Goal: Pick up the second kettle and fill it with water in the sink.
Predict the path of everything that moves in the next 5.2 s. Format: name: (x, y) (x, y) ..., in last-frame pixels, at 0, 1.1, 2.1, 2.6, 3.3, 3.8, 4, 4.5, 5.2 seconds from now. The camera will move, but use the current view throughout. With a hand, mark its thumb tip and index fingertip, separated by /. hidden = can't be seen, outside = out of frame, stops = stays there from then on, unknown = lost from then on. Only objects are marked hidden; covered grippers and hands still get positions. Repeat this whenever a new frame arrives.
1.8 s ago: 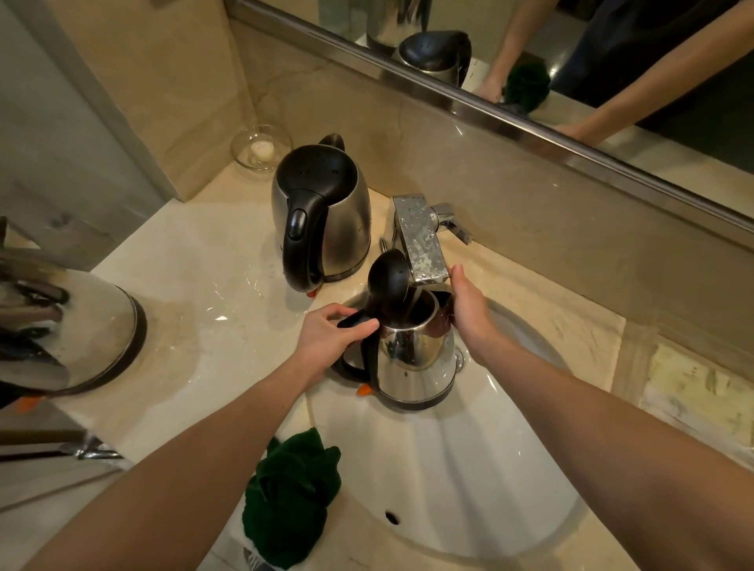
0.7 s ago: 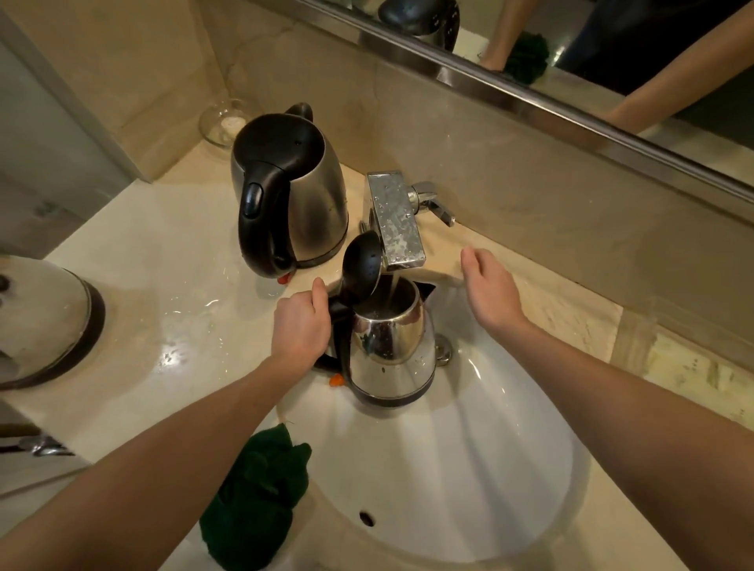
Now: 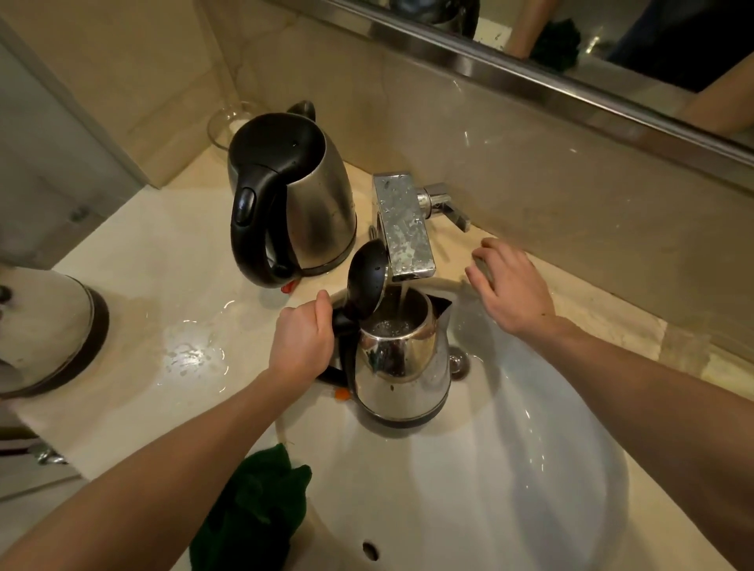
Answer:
left hand: (321, 296)/(328, 314) (363, 322)/(339, 310) (359, 319)/(347, 294) stops

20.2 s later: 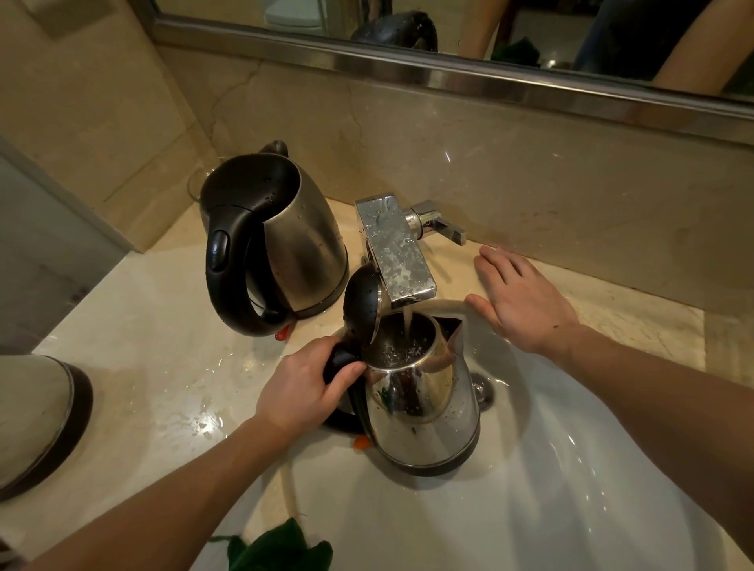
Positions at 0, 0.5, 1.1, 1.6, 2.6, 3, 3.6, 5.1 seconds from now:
shiny steel kettle with black lid: (415, 390) (415, 389) (415, 388) (415, 388) (419, 389) (418, 389) (416, 389) (228, 504)
left hand: (361, 359)/(350, 338) (361, 359)/(349, 341) (364, 359)/(349, 336) (360, 360)/(349, 337) (361, 358)/(351, 336) (362, 358)/(350, 334) (359, 360)/(351, 343) outside
right hand: (468, 290)/(480, 258) (468, 289)/(480, 259) (470, 291)/(480, 258) (475, 270)/(475, 259) (479, 235)/(462, 226) (460, 251)/(453, 232) (472, 324)/(444, 345) unknown

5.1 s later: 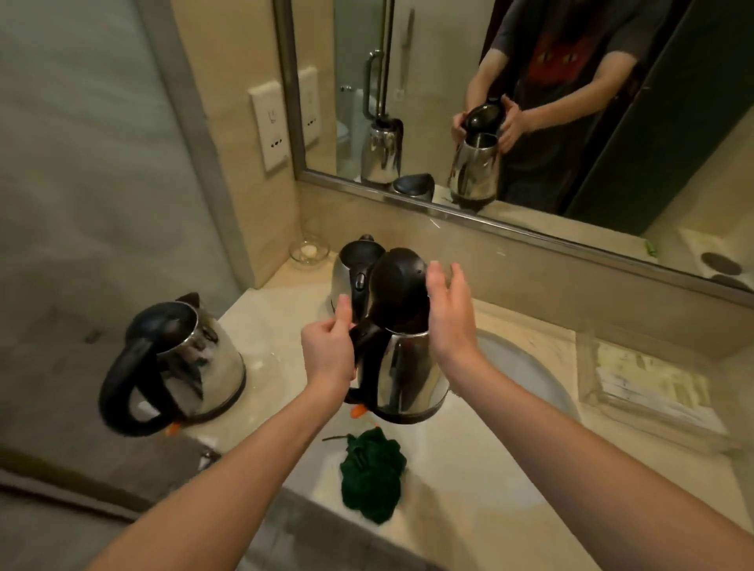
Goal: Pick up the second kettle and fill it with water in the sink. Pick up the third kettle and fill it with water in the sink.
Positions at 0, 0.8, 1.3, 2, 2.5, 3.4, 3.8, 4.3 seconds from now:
shiny steel kettle with black lid: (401, 359) (300, 346) (291, 336) (289, 315) (286, 314) (276, 316) stops
brushed steel kettle with black top: (357, 271) (357, 271) (357, 271) (357, 271) (357, 271) (357, 271) (363, 279) (366, 286)
left hand: (343, 294)/(357, 337) (207, 303)/(233, 347) (205, 296)/(228, 334) (228, 288)/(249, 319) (235, 295)/(248, 322) (342, 276)/(328, 296) (358, 269)/(363, 295) (347, 266)/(362, 291)
right hand: (433, 260)/(454, 258) (304, 259)/(333, 286) (303, 261)/(299, 282) (295, 249)/(289, 267) (291, 251)/(289, 268) (410, 245)/(421, 241) (429, 253)/(436, 250) (447, 258)/(454, 255)

